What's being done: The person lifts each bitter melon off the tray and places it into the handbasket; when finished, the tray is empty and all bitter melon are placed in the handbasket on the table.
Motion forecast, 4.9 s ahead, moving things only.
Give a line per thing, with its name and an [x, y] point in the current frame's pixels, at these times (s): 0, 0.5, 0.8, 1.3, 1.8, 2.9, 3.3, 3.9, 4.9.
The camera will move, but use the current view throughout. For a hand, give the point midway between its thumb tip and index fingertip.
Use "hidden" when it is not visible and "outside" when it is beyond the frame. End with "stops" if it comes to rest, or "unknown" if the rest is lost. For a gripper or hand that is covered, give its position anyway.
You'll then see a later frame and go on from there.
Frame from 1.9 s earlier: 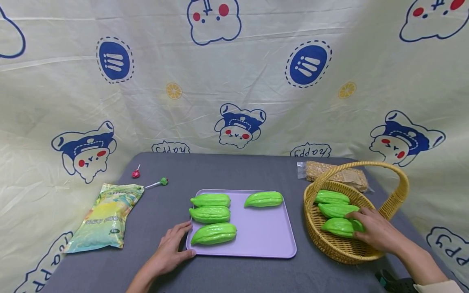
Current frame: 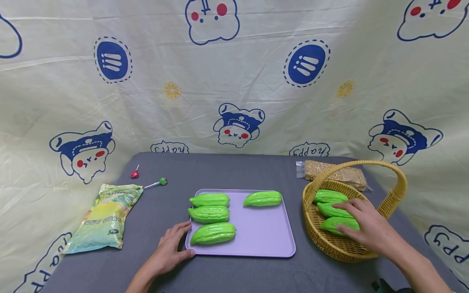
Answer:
right hand: [339, 216] [320, 218] [305, 216] [284, 210] [275, 202] [272, 189] [272, 187] [269, 195] [272, 198]

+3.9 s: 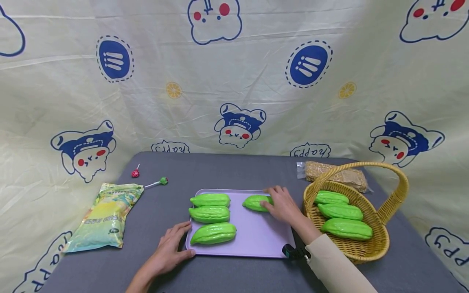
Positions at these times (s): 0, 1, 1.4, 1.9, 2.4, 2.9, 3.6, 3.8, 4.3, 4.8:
green bitter melon: [260, 203] [262, 204] [261, 206] [264, 207] [277, 212] [299, 218] [335, 228] [342, 232] [343, 239] [344, 240]
right hand: [270, 195] [272, 199] [272, 202] [274, 206] [287, 209] [308, 215] [346, 227] [351, 232] [353, 238] [350, 239]

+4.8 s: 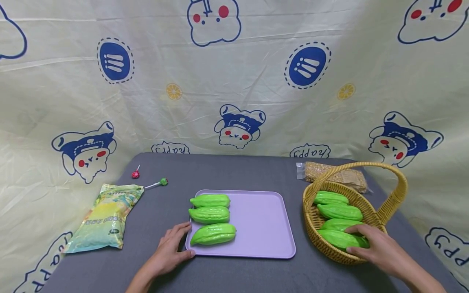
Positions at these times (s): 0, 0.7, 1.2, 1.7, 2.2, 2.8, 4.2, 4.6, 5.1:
right hand: [349, 239] [347, 239] [345, 240] [348, 241] [346, 232] [321, 222] [241, 230] [233, 231] [230, 222]

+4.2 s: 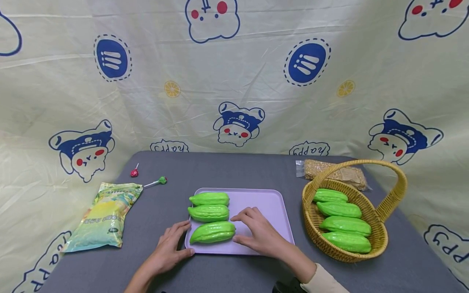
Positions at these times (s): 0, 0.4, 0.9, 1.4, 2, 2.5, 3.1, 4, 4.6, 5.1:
green bitter melon: [213, 233] [213, 233] [213, 232] [212, 238] [213, 241] [224, 238] [255, 230] [312, 227] [341, 226] [335, 219]
right hand: [241, 228] [232, 229] [229, 221] [229, 233] [231, 236] [240, 237] [270, 232] [327, 233] [353, 230] [344, 222]

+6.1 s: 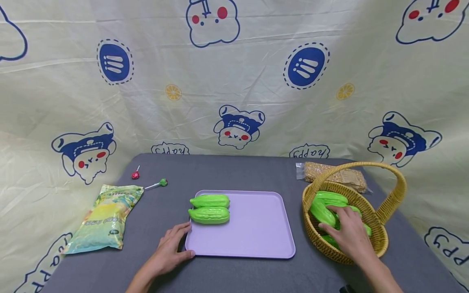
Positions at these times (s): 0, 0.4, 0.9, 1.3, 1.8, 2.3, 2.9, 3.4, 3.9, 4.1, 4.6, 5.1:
right hand: [330, 214] [328, 217] [326, 221] [326, 219] [317, 216] [289, 217] [258, 219] [241, 215] [229, 214] [226, 214] stops

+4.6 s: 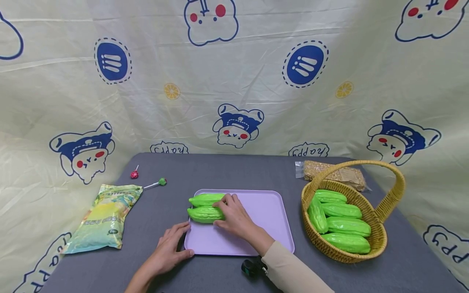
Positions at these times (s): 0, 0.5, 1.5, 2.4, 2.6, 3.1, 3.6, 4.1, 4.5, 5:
green bitter melon: [207, 214] [208, 215] [229, 209] [279, 209] [292, 209] [325, 208] [340, 206] [341, 200] [337, 196] [336, 197]
right hand: [222, 213] [222, 213] [244, 209] [294, 208] [307, 208] [337, 207] [354, 205] [356, 199] [352, 194] [348, 193]

